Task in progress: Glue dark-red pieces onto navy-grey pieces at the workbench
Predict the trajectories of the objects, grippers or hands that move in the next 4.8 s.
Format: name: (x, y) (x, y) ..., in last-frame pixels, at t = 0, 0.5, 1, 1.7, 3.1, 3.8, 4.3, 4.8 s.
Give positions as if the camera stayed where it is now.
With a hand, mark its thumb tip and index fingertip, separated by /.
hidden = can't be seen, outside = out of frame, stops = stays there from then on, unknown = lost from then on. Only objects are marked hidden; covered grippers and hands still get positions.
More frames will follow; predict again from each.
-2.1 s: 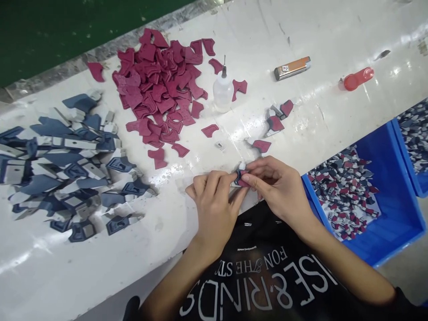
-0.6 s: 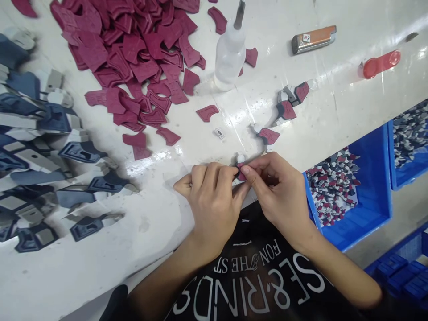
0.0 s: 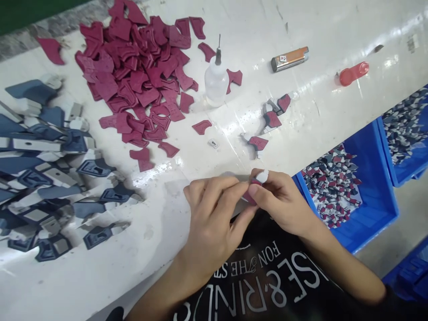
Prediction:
clear glue bottle: (217, 82) (217, 82) (217, 82) (217, 82) (217, 82) (217, 82) (217, 118) (265, 156)
navy-grey piece with dark-red cover: (255, 187) (262, 186) (264, 180) (264, 164) hidden hidden hidden hidden
navy-grey piece: hidden hidden hidden hidden hidden hidden (117, 246) (158, 221)
left hand: (248, 197)/(248, 187) (262, 189)/(258, 200) (263, 181)/(264, 190) (270, 173)/(270, 169) (266, 156)/(277, 130) (132, 197)/(94, 183) (140, 204)/(127, 182) (202, 193)/(211, 181)
right hand: (244, 184)/(254, 200) (259, 176)/(269, 201) (273, 161)/(272, 193) (267, 158)/(276, 182) (325, 144)/(327, 139) (188, 118)/(218, 74) (184, 116)/(190, 108) (249, 148)/(251, 159)

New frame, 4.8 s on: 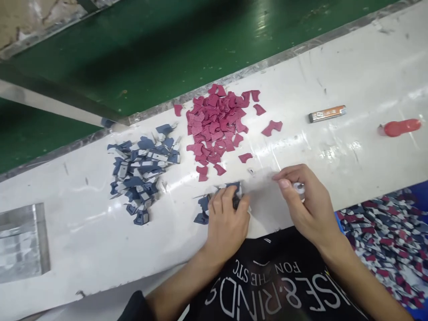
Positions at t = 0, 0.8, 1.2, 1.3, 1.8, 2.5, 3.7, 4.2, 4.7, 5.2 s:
clear glue bottle: (296, 189) (322, 186) (330, 177) (334, 179) (367, 171) (342, 180) (348, 172) (342, 177) (373, 180) (335, 194)
navy-grey piece: hidden (292, 191) (292, 191) (292, 191) hidden hidden hidden hidden hidden (277, 192)
navy-grey piece: hidden (247, 191) (254, 184) (249, 182) (250, 178) stops
left hand: (238, 206)/(246, 198) (246, 195)/(248, 186) (250, 194)/(252, 186) (247, 193)/(250, 185) (288, 183)/(289, 179) (297, 182)/(291, 177) (297, 181)/(292, 177) (297, 181)/(291, 178) (296, 184)/(285, 171) (266, 200)/(269, 193)
right hand: (283, 181)/(284, 189) (309, 182)/(318, 169) (318, 182)/(336, 168) (325, 179)/(335, 165) (367, 165)/(354, 170) (339, 174)/(334, 176) (340, 163)/(345, 173) (335, 168)/(336, 172) (368, 170)/(362, 177) (329, 186)/(326, 188)

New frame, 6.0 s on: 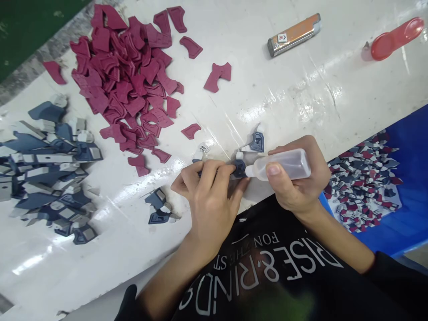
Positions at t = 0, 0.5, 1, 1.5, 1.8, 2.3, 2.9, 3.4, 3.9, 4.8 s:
clear glue bottle: (282, 166) (294, 166) (282, 158) (286, 166) (326, 158) (302, 175) (276, 184) (267, 185) (279, 191) (270, 187)
navy-grey piece: (239, 169) (240, 169) (239, 168) (239, 166) (251, 159) stops
navy-grey piece: hidden hidden hidden hidden hidden (221, 191) (233, 185) stops
navy-grey piece: (197, 162) (197, 162) (197, 162) (197, 162) (197, 162) (213, 173) (222, 154) stops
left hand: (242, 176)/(236, 173) (243, 175)/(236, 173) (243, 175)/(238, 173) (242, 172)/(238, 170) (224, 180)/(218, 165) (207, 199)/(220, 187) (229, 197)/(226, 188) (236, 192)/(228, 189) stops
right hand: (263, 166)/(273, 162) (267, 166)/(282, 163) (262, 154)/(272, 151) (269, 160)/(279, 159) (312, 146)/(309, 157) (288, 170)/(289, 171) (262, 184)/(268, 178) (252, 186)/(259, 179) (256, 191)/(268, 185) (253, 186)/(261, 179)

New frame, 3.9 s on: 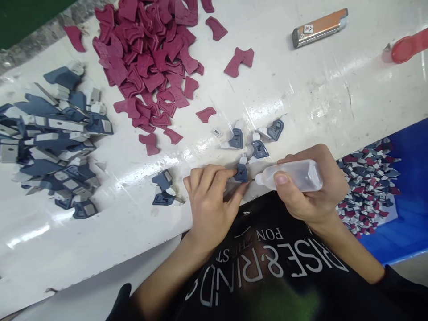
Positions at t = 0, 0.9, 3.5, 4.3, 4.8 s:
clear glue bottle: (293, 176) (284, 171) (320, 149) (283, 179) (286, 185)
navy-grey piece: (241, 172) (241, 173) (260, 155) stops
navy-grey piece: (236, 138) (236, 138) hidden (239, 171) (239, 172)
right hand: (268, 175)/(281, 170) (267, 169)/(275, 164) (326, 142)/(307, 146) (269, 174)/(276, 171) (269, 180)/(279, 177)

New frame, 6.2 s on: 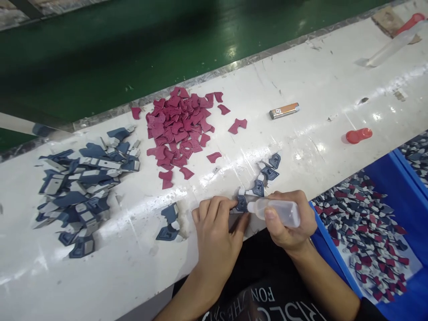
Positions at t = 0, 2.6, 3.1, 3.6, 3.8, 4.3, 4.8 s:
clear glue bottle: (276, 211) hidden (266, 121) stops
dark-red piece: hidden hidden hidden (262, 201) (256, 215) (249, 210) (245, 210)
right hand: (265, 207)/(270, 201) (213, 125)/(211, 123) (187, 126)/(186, 129) (264, 198)/(263, 200) (259, 210)/(261, 213) (250, 206)/(256, 219) (244, 209)/(254, 216)

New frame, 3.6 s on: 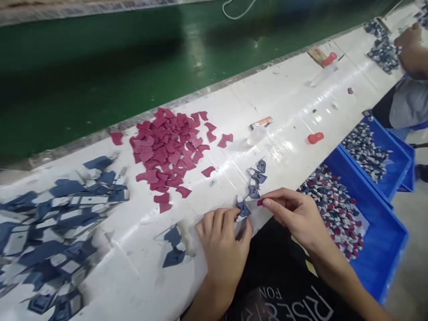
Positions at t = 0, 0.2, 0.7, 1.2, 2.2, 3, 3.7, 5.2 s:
dark-red piece: (261, 202) (258, 216) (250, 214) (246, 214) (244, 221) (246, 220) (244, 219) hidden
left hand: (242, 216)/(241, 216) (243, 218)/(241, 222) (245, 219)/(242, 227) (246, 219)/(243, 227) (242, 232)/(250, 232) stops
right hand: (262, 200)/(261, 202) (259, 211)/(260, 213) (251, 209)/(257, 219) (246, 213)/(254, 218) (240, 211)/(251, 221) (246, 210)/(249, 219) (250, 212)/(252, 223) unknown

